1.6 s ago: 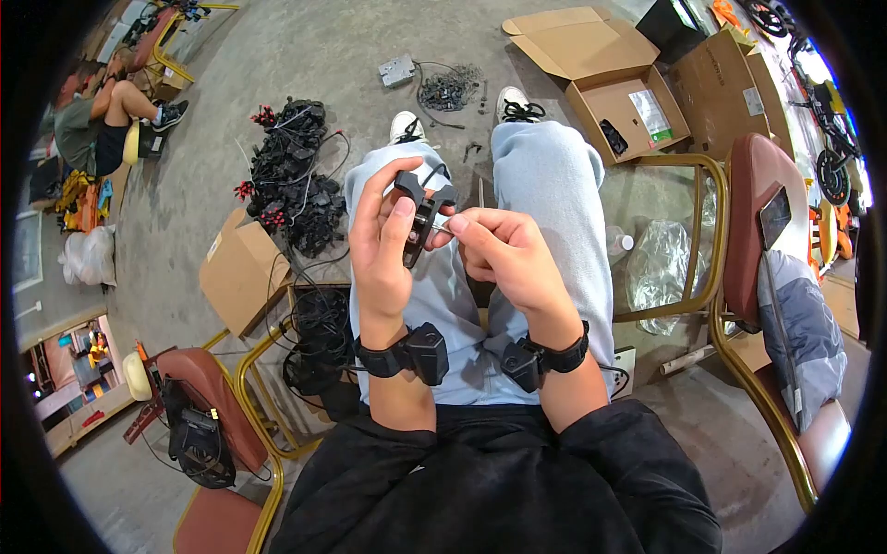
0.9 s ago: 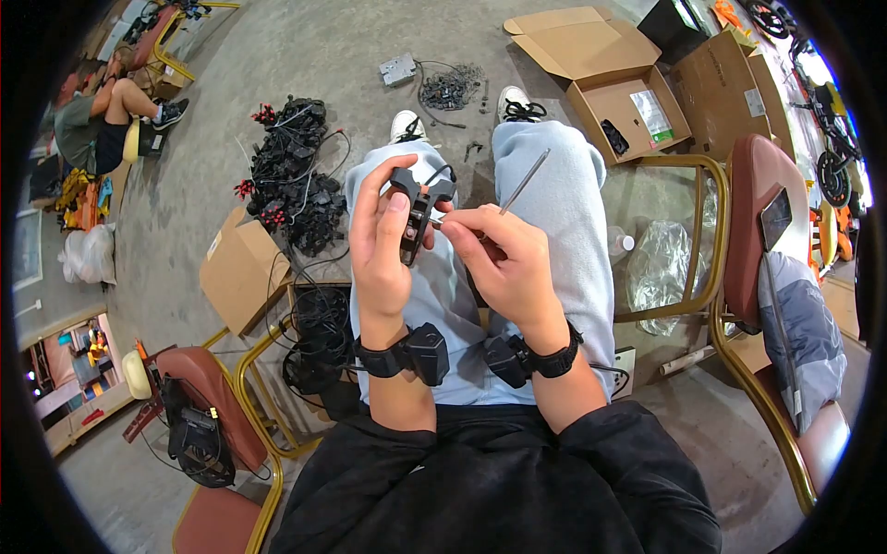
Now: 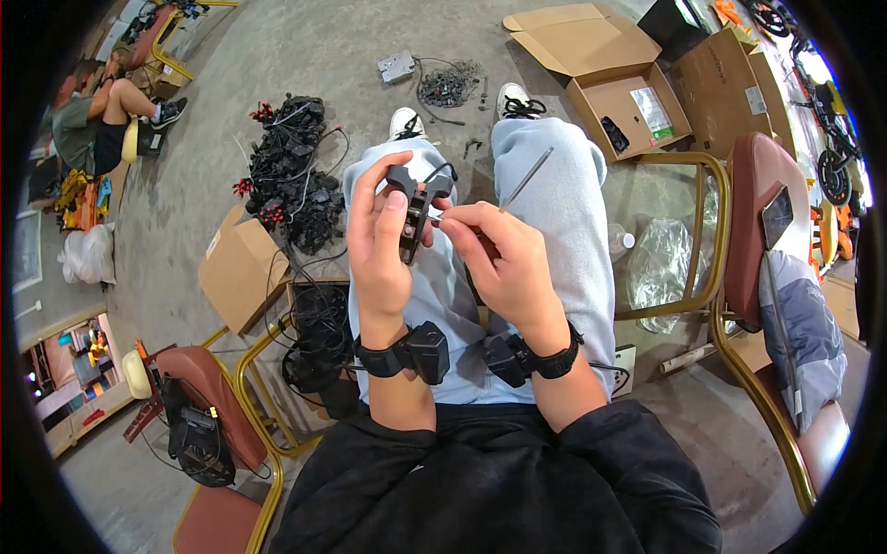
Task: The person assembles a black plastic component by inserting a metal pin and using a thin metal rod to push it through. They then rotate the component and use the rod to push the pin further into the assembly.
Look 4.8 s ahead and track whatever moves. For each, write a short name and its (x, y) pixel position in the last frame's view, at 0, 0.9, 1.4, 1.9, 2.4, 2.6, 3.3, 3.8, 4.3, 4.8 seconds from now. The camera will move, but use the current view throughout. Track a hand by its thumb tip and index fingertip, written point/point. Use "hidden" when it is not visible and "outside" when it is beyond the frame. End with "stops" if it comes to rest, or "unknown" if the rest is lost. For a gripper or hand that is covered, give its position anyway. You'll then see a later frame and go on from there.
thin L-shaped metal rod (hex key): (509, 202) (488, 202) (468, 231) (502, 210) (483, 212) (491, 208) (492, 203) (486, 206) (483, 208) (489, 203)
right hand: (451, 222)/(450, 216) (459, 216)/(444, 244) (470, 223)/(446, 236) (448, 246)/(436, 237) (459, 235)/(434, 251) (455, 241)/(430, 254) (453, 235)/(433, 250) (453, 234)/(436, 248) stops

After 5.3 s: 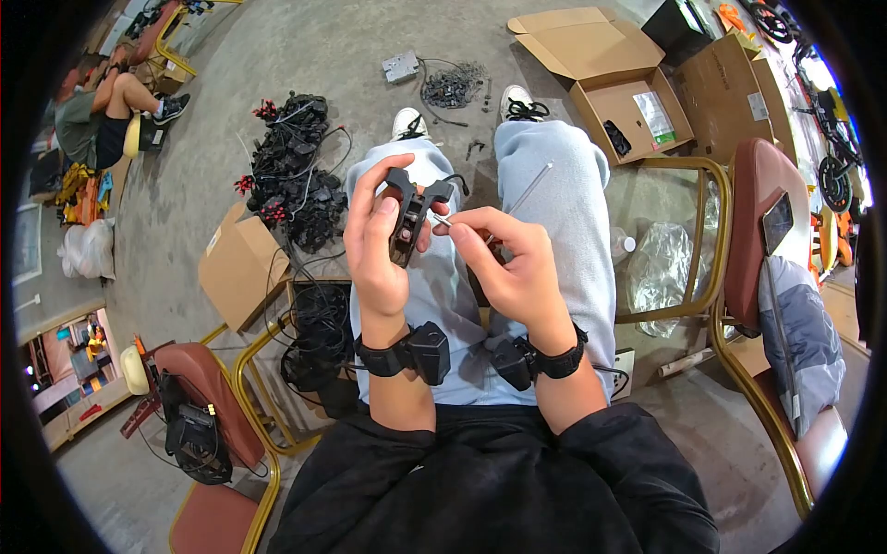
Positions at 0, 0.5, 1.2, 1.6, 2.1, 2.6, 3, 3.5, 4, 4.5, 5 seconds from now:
thin L-shaped metal rod (hex key): (511, 209) (492, 208) (484, 216) (511, 210) (494, 209) (502, 208) (496, 207) (501, 208) (502, 207) (508, 212) (485, 209)
left hand: (385, 199)/(405, 156) (395, 209)/(412, 160) (403, 212)/(419, 165) (393, 208)/(412, 159) (392, 206)/(407, 163) (390, 209)/(405, 158) (387, 212)/(403, 159) (391, 220)/(410, 159) (395, 221)/(408, 158) (386, 217)/(398, 157) (399, 224)/(413, 163)
right hand: (457, 235)/(451, 229) (461, 232)/(440, 252) (466, 233)/(449, 265) (455, 238)/(451, 229) (461, 233)/(441, 253) (450, 239)/(444, 235) (460, 231)/(440, 246) (448, 238)/(437, 242) (455, 231)/(440, 246) (446, 239)/(442, 230) (462, 223)/(444, 251)

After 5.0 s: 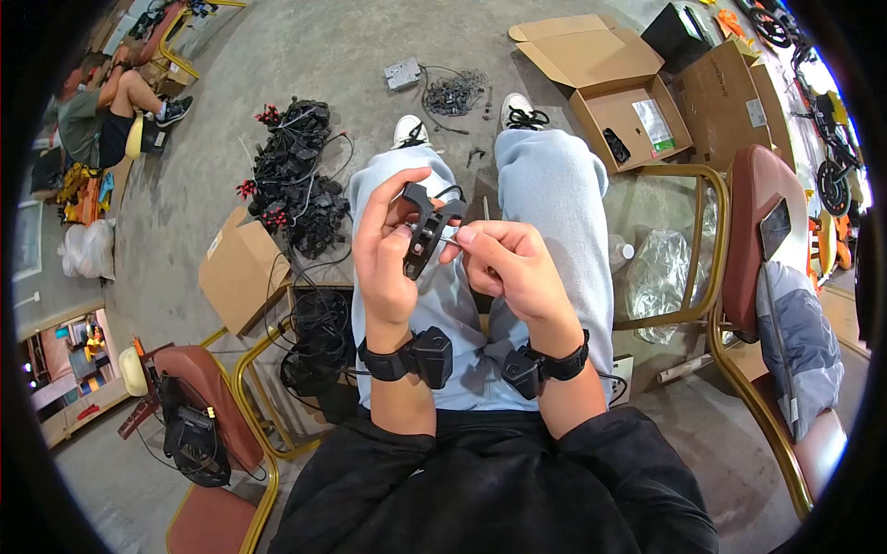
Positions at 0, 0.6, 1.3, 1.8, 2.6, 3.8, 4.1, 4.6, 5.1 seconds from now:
thin L-shaped metal rod (hex key): (486, 217) (509, 223) (496, 217) (494, 216) (493, 218) (502, 212) (508, 212) (511, 220) (498, 214)
left hand: (403, 231)/(417, 172) (401, 221)/(408, 162) (396, 229)/(409, 166) (402, 231)/(414, 168) (397, 230)/(410, 167) (404, 220)/(419, 164) (414, 242)/(417, 160) (411, 247)/(410, 164) (413, 250)/(418, 165)
right hand: (464, 231)/(446, 258) (455, 237)/(454, 227) (458, 235)/(443, 257) (461, 234)/(445, 261) (453, 240)/(438, 255) (459, 230)/(442, 249) (457, 232)/(450, 232) (452, 244)/(450, 233) (456, 234)/(441, 255)

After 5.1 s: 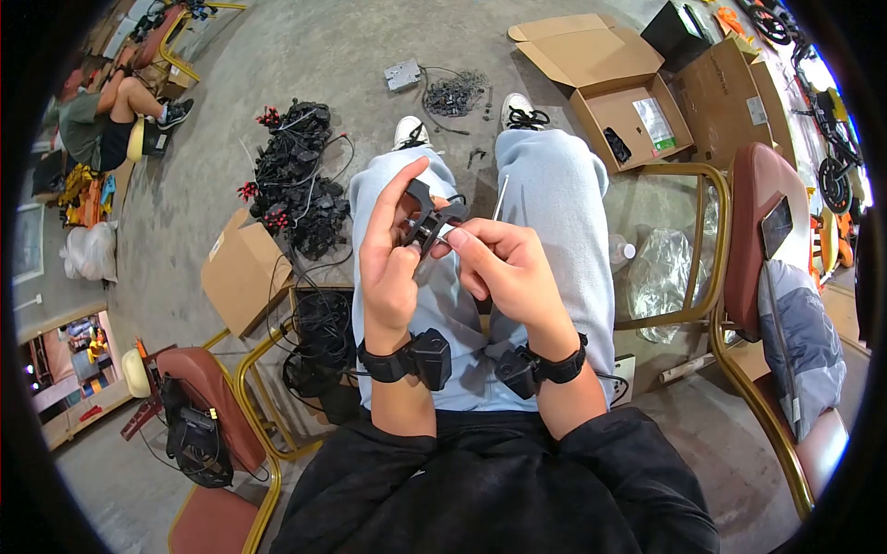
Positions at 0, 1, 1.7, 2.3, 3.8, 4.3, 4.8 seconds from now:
black forked plastic component: (430, 219) (425, 217) (431, 214) (446, 223) (327, 345) (352, 247) (414, 199)
thin L-shaped metal rod (hex key): (496, 215) (498, 216) (498, 214) (519, 222) (693, 553) (664, 306) (517, 172)
left hand: (411, 252)/(416, 166) (411, 248)/(399, 160) (413, 247)/(409, 167) (428, 251)/(413, 182) (305, 374)/(342, 286) (337, 280)/(296, 199) (401, 237)/(378, 185)
right hand: (454, 235)/(440, 256) (449, 241)/(438, 252) (460, 228)/(443, 248) (472, 244)/(459, 245) outside/(601, 550) (573, 283)/(545, 273) (463, 197)/(444, 210)

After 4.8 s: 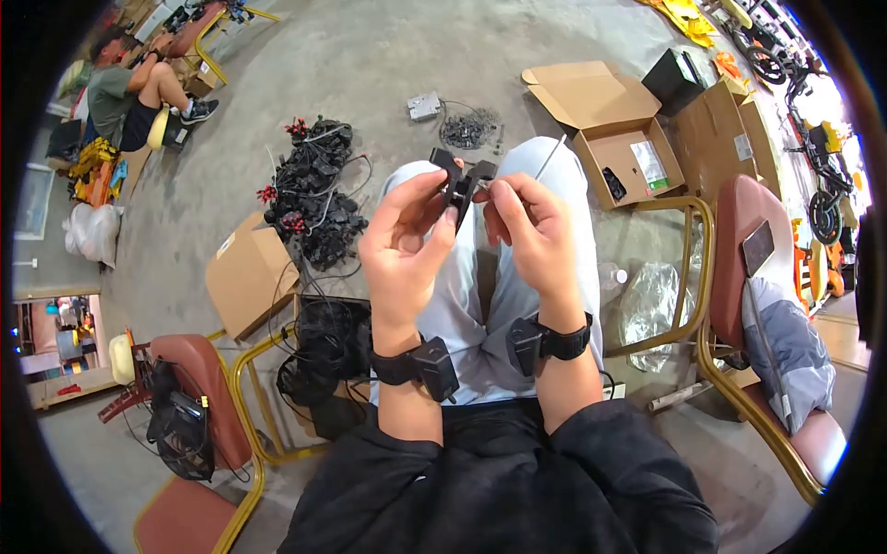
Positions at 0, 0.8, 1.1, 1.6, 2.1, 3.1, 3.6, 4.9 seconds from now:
thin L-shaped metal rod (hex key): (538, 175) (539, 191) (540, 197) (536, 193) (531, 193) (520, 199) stops
left hand: (446, 215)/(433, 172) (454, 210)/(449, 176) (460, 216)/(452, 188) (452, 220)/(449, 191) (466, 231)/(461, 182) (463, 209)/(445, 153) (463, 202)/(434, 151) (455, 210)/(439, 154)
right hand: (497, 189)/(479, 201) (493, 197)/(481, 204) (495, 201)/(482, 208) (492, 208)/(482, 217) (494, 213)/(484, 221) (488, 214)/(481, 222) (480, 224)/(474, 221) (477, 215)/(480, 205)

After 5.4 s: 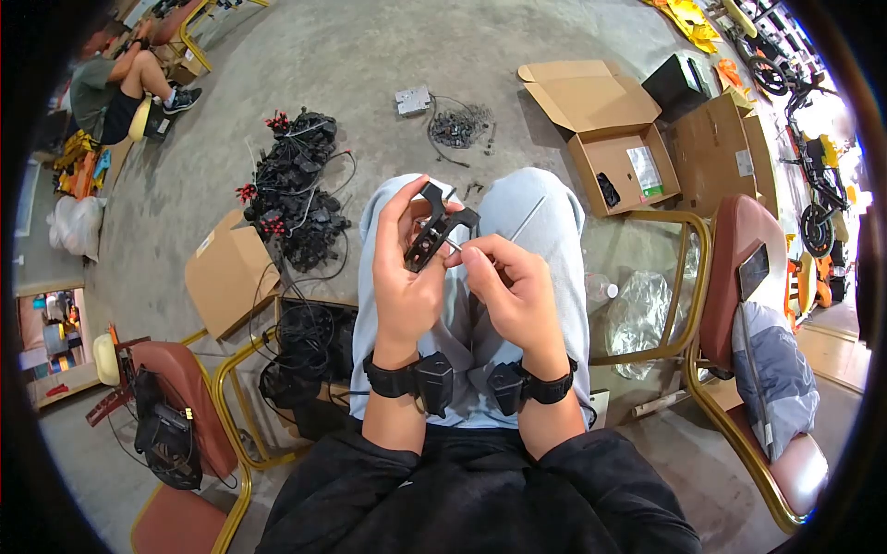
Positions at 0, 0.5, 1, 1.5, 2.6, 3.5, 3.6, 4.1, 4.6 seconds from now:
right hand: (464, 260)/(457, 261) (474, 253)/(462, 266) (469, 256)/(469, 249) (468, 251)/(457, 257) (475, 247)/(471, 240) (472, 251)/(471, 241) (475, 256)/(470, 249) (473, 260)/(460, 265) (475, 254)/(464, 256)

